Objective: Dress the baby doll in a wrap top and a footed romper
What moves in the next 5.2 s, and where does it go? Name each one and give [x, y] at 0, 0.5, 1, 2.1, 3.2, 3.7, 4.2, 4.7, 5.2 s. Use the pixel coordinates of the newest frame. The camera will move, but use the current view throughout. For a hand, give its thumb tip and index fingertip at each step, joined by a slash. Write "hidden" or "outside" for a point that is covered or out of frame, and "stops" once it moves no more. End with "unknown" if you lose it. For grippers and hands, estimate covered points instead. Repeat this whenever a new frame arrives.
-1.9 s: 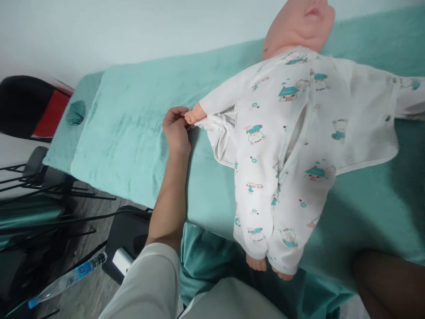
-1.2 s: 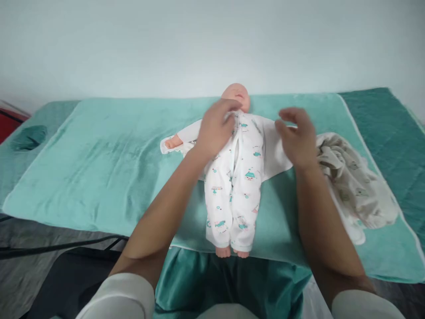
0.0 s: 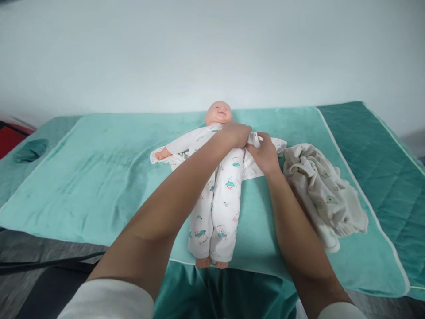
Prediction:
baby doll with white cloth body: [218, 174] [215, 174] [212, 172] [204, 175] [194, 164] [199, 149] stops
white baby pants with teal print: [216, 204] [216, 204] [216, 204] [216, 204] [193, 190] [200, 171] [202, 176] [200, 178] [199, 181]
left hand: [242, 146]/[247, 137] [240, 146]/[245, 132] [236, 140]/[242, 132] [230, 140]/[236, 135] [182, 142]/[186, 142] [190, 128]/[191, 129] [196, 140]/[187, 138] [195, 140]/[193, 130] [188, 139]/[187, 141]
right hand: [248, 145]/[254, 136] [257, 144]/[260, 136] [258, 145]/[261, 134] [275, 139]/[276, 130] [216, 139]/[219, 129] [216, 119]/[219, 119] [216, 129]/[226, 126] [219, 131]/[225, 136] [222, 134]/[225, 134]

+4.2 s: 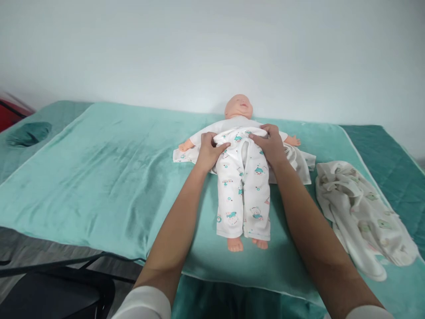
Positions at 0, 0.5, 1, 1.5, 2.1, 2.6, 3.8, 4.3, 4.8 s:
white baby pants with teal print: [243, 183] [242, 185] [243, 189] [243, 189] [242, 193] [242, 194] [241, 198] stops
left hand: [228, 144]/[218, 140] [228, 143]/[227, 133] [223, 143]/[222, 144] [224, 156]/[221, 154] [227, 157]/[221, 156] [225, 158]/[220, 159] [227, 180]/[221, 179] [228, 188]/[222, 187] [234, 201]/[226, 191]
right hand: [251, 135]/[261, 133] [257, 138]/[263, 143] [258, 141]/[261, 142] [259, 141]/[262, 140] [261, 158]/[268, 163] [254, 177]/[260, 170] [256, 187]/[263, 188] [247, 189]/[253, 183] [252, 194]/[259, 196]

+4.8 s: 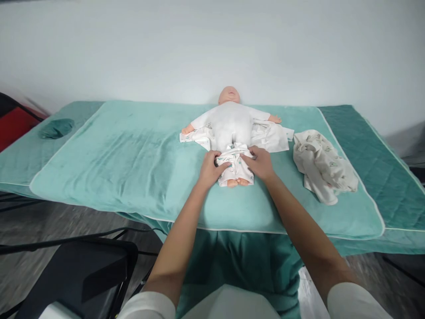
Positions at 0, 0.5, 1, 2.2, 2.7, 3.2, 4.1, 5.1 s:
baby doll with white cloth body: [231, 127] [231, 127] [231, 127] [231, 127] [231, 127] [231, 127] [228, 128] [165, 125]
white baby pants with teal print: [234, 166] [235, 170] [237, 181] [176, 249] [203, 189] [209, 148] [199, 170] [199, 170]
left hand: [228, 164]/[221, 157] [231, 179]/[224, 170] [231, 196]/[220, 193] [199, 223]/[164, 221] unknown
right hand: [241, 156]/[247, 159] [238, 190]/[244, 168] [241, 194]/[256, 190] unknown

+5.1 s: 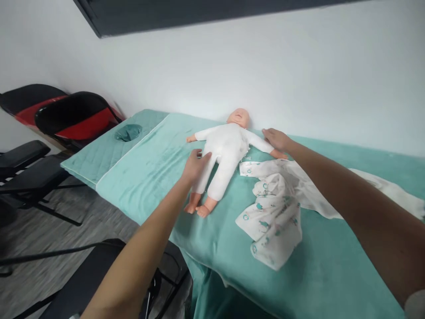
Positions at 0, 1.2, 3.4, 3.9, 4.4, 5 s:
baby doll with white cloth body: [227, 149] [239, 154] stops
white baby top with teal print: [304, 187] outside outside hidden hidden hidden
white baby pants with teal print: [272, 220] outside outside stops
left hand: [210, 152]/[205, 152] [393, 283]/outside [130, 296]/[130, 273] unknown
right hand: [262, 130]/[263, 139] outside/[337, 261] outside/[283, 301] [298, 314]/[286, 301] [359, 312]/[340, 290] outside

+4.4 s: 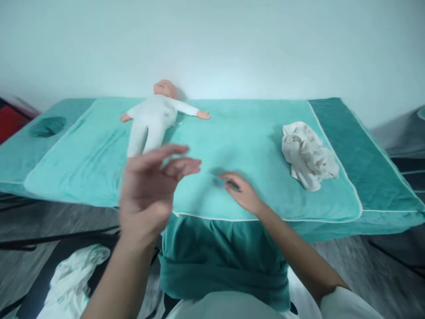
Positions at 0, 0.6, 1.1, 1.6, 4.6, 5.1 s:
cream patterned footed romper: [319, 159] [319, 159] [319, 159] [319, 159] [252, 136] [311, 157]
left hand: [190, 186]/[187, 158] [218, 255]/[217, 251] unknown
right hand: [226, 183]/[221, 179] [265, 221]/[257, 222] [229, 290]/[232, 288] [289, 244]/[287, 250] [248, 142]/[251, 130] [313, 164]/[326, 155]

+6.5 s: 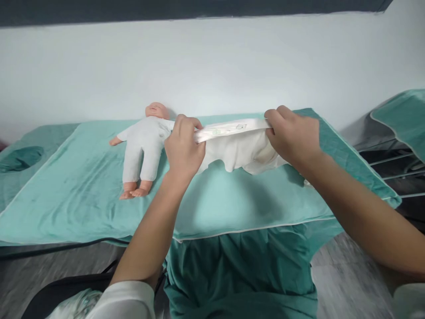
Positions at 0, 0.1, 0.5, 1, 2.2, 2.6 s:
cream wrap top: [236, 147] [238, 147] [239, 154] [233, 163] [228, 152] [228, 149]
left hand: [200, 134]/[200, 129] [199, 133]/[200, 127] [197, 148]/[191, 150] [197, 147]/[193, 150] [220, 141]/[213, 131] [220, 139]/[212, 131]
right hand: [275, 125]/[269, 125] [279, 122]/[273, 122] [293, 127]/[282, 124] [270, 135]/[265, 131] [234, 139]/[240, 128] [235, 136]/[241, 127]

